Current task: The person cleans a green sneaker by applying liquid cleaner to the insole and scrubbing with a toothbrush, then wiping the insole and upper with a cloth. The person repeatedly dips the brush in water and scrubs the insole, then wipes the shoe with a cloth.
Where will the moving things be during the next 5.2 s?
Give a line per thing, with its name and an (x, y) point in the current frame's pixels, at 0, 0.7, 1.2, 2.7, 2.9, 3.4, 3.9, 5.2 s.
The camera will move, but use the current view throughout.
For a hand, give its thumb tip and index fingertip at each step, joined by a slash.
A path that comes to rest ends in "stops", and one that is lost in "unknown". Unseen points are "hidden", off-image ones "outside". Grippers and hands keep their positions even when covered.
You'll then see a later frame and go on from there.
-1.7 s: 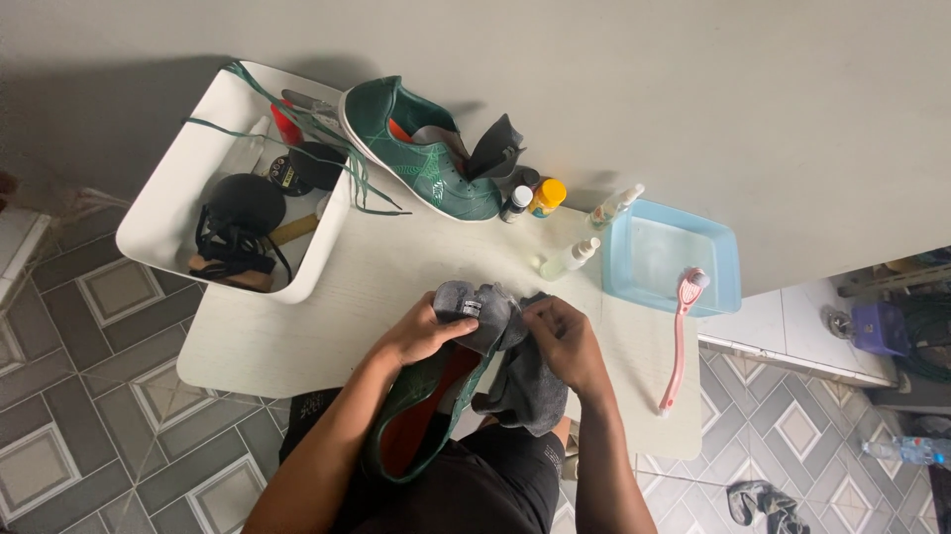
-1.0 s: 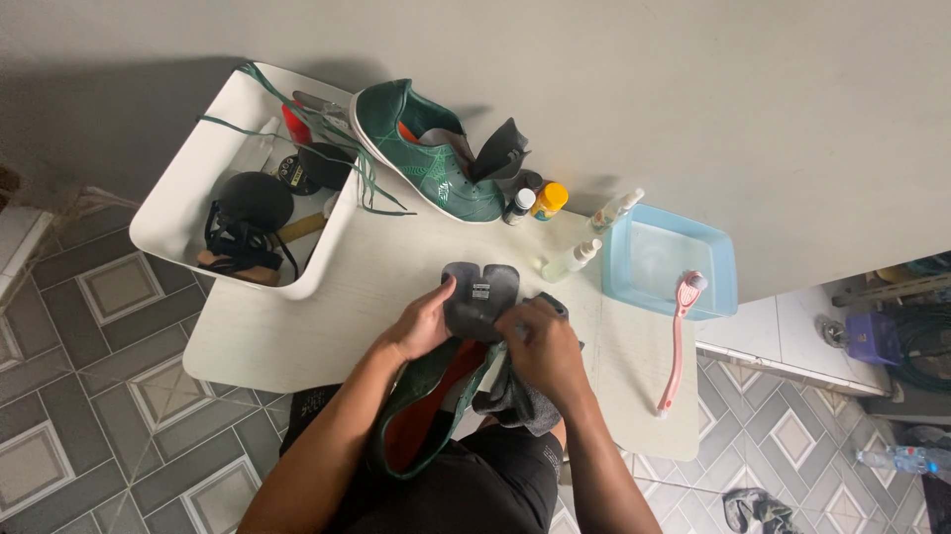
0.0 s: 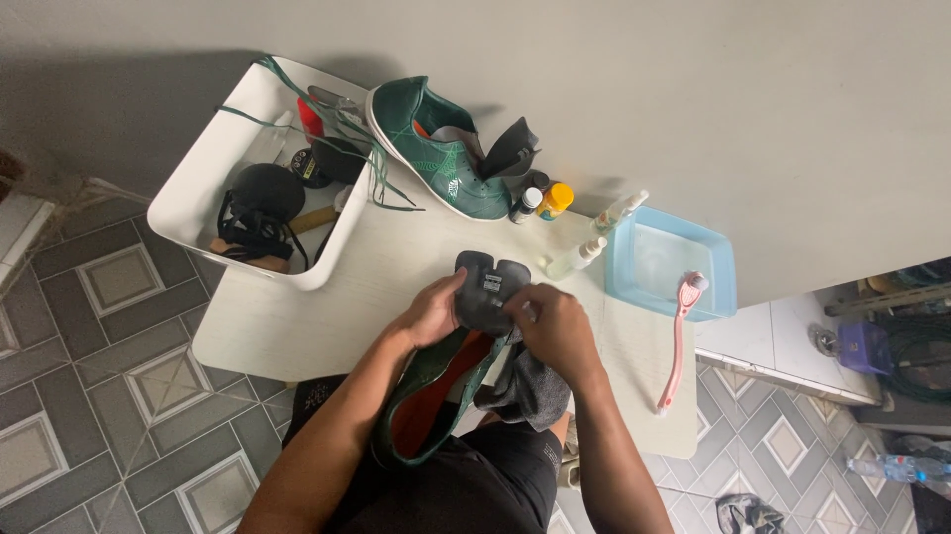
clear toothbrush: (508, 309) (510, 303) (510, 297) (514, 281) (523, 277) (494, 276) (485, 277) hidden
left hand: (461, 268)/(497, 277) (487, 264)/(504, 272) (482, 261)/(502, 272) (448, 236)/(505, 276) (453, 233)/(511, 267) (489, 287)/(502, 274) (483, 283)/(504, 276) (492, 282)/(491, 290)
right hand: (513, 308)/(508, 307) (519, 313)/(511, 316) (513, 305)/(504, 305) (516, 294)/(508, 293) (526, 283)/(518, 279) (505, 283)/(505, 284) (494, 289)/(494, 290) (569, 251)/(618, 225)

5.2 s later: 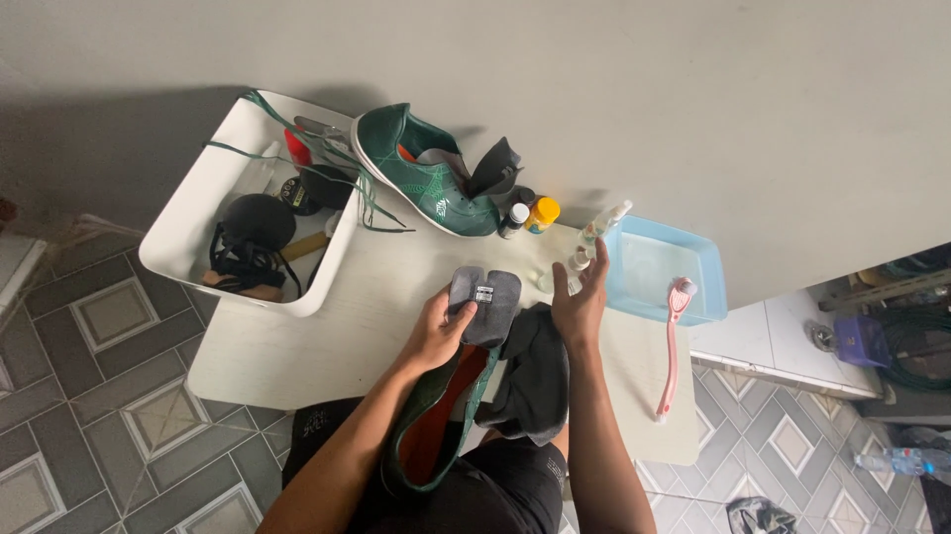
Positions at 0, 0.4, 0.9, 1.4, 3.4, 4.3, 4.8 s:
green sneaker with orange insole: (444, 398) (440, 398) (439, 400) (444, 398) (447, 365) (446, 394) (443, 393)
clear toothbrush: hidden (576, 324) (576, 324) (576, 324) (576, 324) (582, 308) (516, 295)
small spray bottle of pale yellow cleaner: (568, 270) (517, 296) (497, 292) (571, 240) (535, 251) stops
left hand: (482, 301)/(482, 309) (478, 294)/(484, 304) (474, 296)/(486, 296) (477, 302)/(483, 306) (461, 307)/(461, 300) (481, 304)/(485, 303) (470, 316)/(477, 318)
right hand: (557, 265)/(603, 238) (497, 304)/(507, 261) (487, 309)/(486, 272) (555, 241)/(580, 204) (402, 367)/(408, 316) (586, 324)/(587, 310) (520, 306)/(514, 303)

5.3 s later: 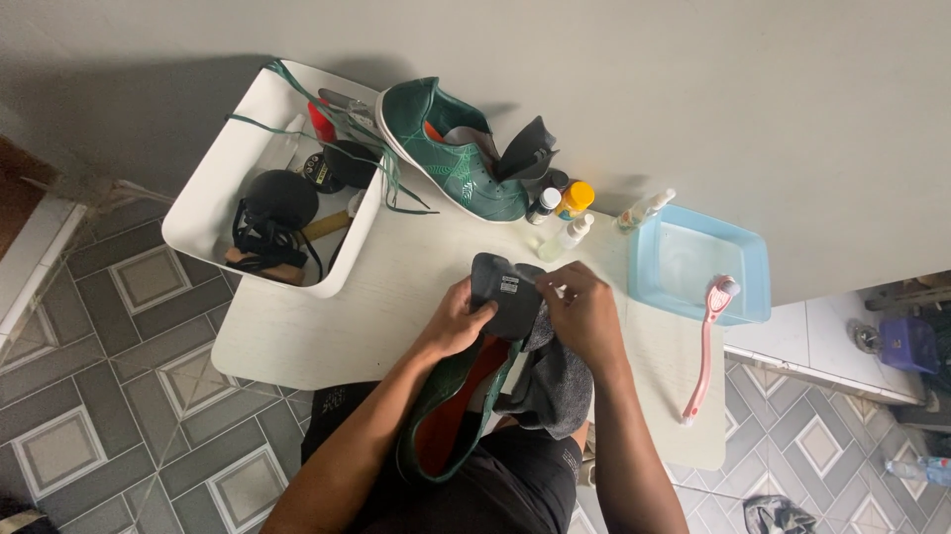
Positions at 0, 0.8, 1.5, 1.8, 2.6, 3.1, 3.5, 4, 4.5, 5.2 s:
green sneaker with orange insole: (461, 386) (457, 389) (457, 388) (471, 369) (463, 373) (460, 384) stops
clear toothbrush: (547, 285) (518, 289) (519, 285) (540, 284) (533, 312) (513, 326) (537, 317) (686, 260) (680, 279) (547, 331)
left hand: (492, 308)/(504, 301) (498, 301)/(509, 272) (499, 300)/(516, 263) (494, 306)/(509, 268) (458, 280)/(483, 277) (466, 266)/(487, 293) (490, 273)/(500, 300) (513, 311)/(510, 309) (513, 306)/(502, 313) (499, 288)/(488, 315)
right hand: (542, 286)/(536, 286) (522, 286)/(515, 286) (525, 288)/(516, 287) (539, 291)/(534, 288) (529, 308)/(528, 312) (530, 318)/(524, 321) (535, 322)/(531, 324) (696, 279)/(693, 268) (693, 296)/(687, 291) (559, 326)/(552, 328)

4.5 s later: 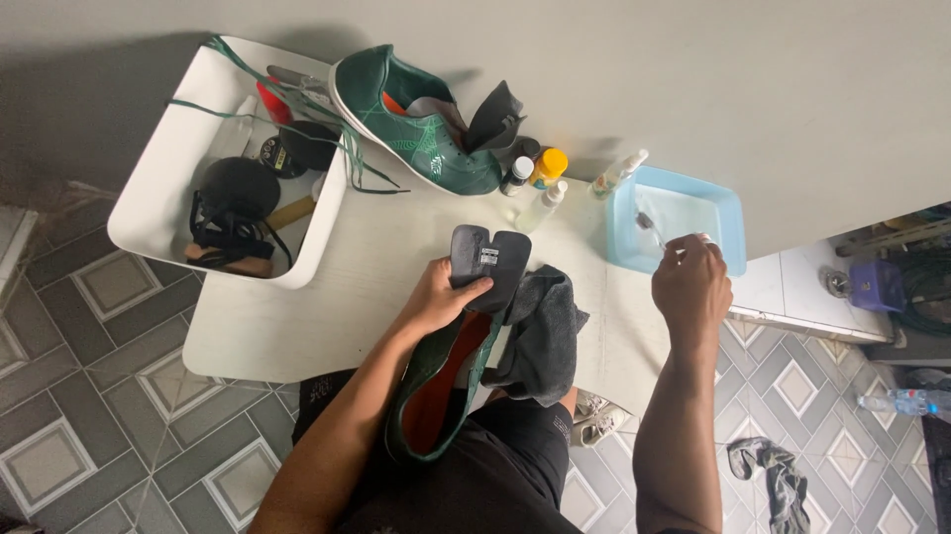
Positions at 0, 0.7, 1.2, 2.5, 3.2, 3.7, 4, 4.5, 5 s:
clear toothbrush: (658, 240) (529, 304) (539, 291) (533, 305) (530, 297) (525, 291) (520, 287) (508, 297) (500, 321)
left hand: (493, 281)/(483, 289) (479, 264)/(470, 292) (481, 264)/(471, 292) (477, 272)/(477, 296) (488, 263)/(485, 293) (475, 261)/(478, 289) (475, 252)/(491, 279) (472, 256)/(485, 271) (462, 262)/(476, 272)
right hand: (671, 256)/(665, 252) (541, 297)/(534, 300) (545, 302)/(534, 302) (541, 310)/(533, 310) (535, 303)/(526, 304) (528, 295)/(527, 296) (522, 294)/(516, 299) (512, 308)/(507, 313) (515, 319)/(508, 322)

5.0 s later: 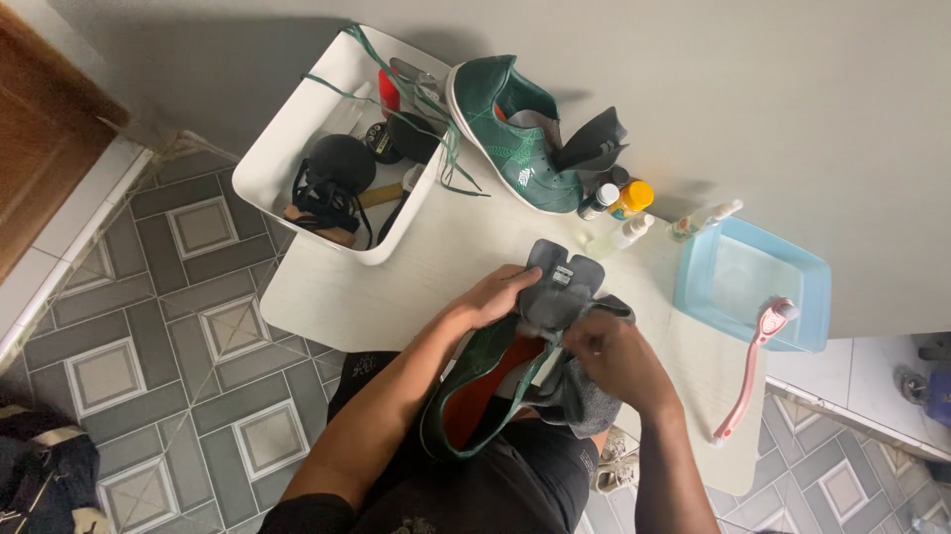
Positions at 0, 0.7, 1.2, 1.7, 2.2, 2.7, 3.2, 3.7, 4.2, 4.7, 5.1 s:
clear toothbrush: (559, 337) (597, 320) (625, 307) (631, 303) (610, 308) (606, 295) (599, 286) (598, 281) (594, 277) (572, 274) (600, 284)
left hand: (527, 272)/(536, 286) (544, 277)/(544, 296) (565, 299)/(570, 301) (551, 302)/(560, 302) (539, 308)/(557, 303) (530, 243)/(574, 268) (522, 247)/(569, 270) (523, 247)/(566, 257) (520, 250)/(559, 246) stops
right hand: (575, 339)/(567, 340) (723, 307)/(716, 291) (638, 320)/(630, 310) (627, 316)/(618, 308) (603, 312)/(591, 309) (598, 299)/(585, 296) (591, 291)/(577, 284) (597, 289)/(581, 278) (593, 282)/(579, 271) (590, 274)/(574, 266) (598, 294)/(582, 281)

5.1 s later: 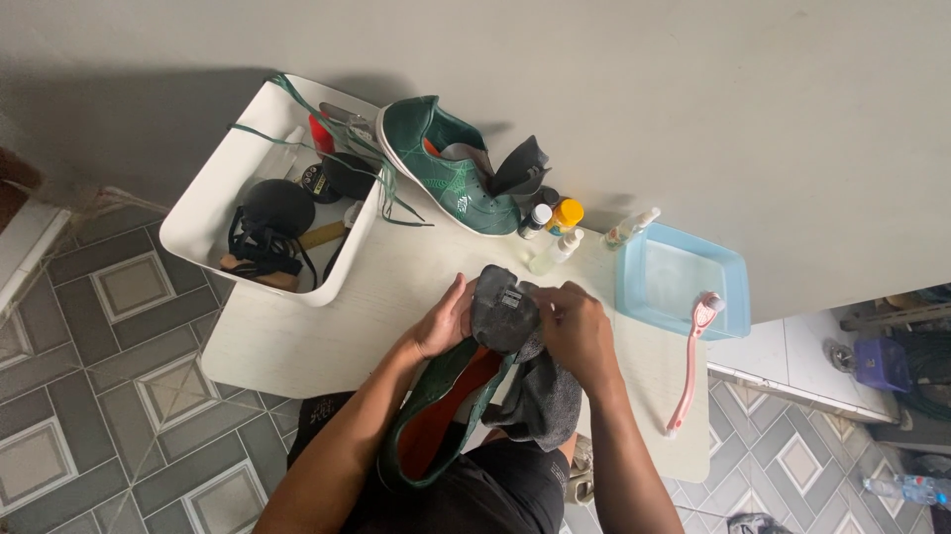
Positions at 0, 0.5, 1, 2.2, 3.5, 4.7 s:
clear toothbrush: (535, 298) (527, 324) (539, 322) (573, 319) (664, 334) (664, 334)
dark gray cloth: (539, 400) (539, 400) (539, 400) (539, 400) (550, 318) (497, 300)
left hand: (458, 274)/(499, 266) (462, 274)/(506, 273) (499, 308)/(510, 303) (510, 324)/(517, 314) (499, 284)/(496, 286) (466, 285)/(487, 292)
right hand: (539, 307)/(523, 298) (532, 331)/(516, 327) (546, 328)/(532, 325) (579, 331)/(573, 317) (514, 360)/(524, 354) (516, 239)/(499, 268)

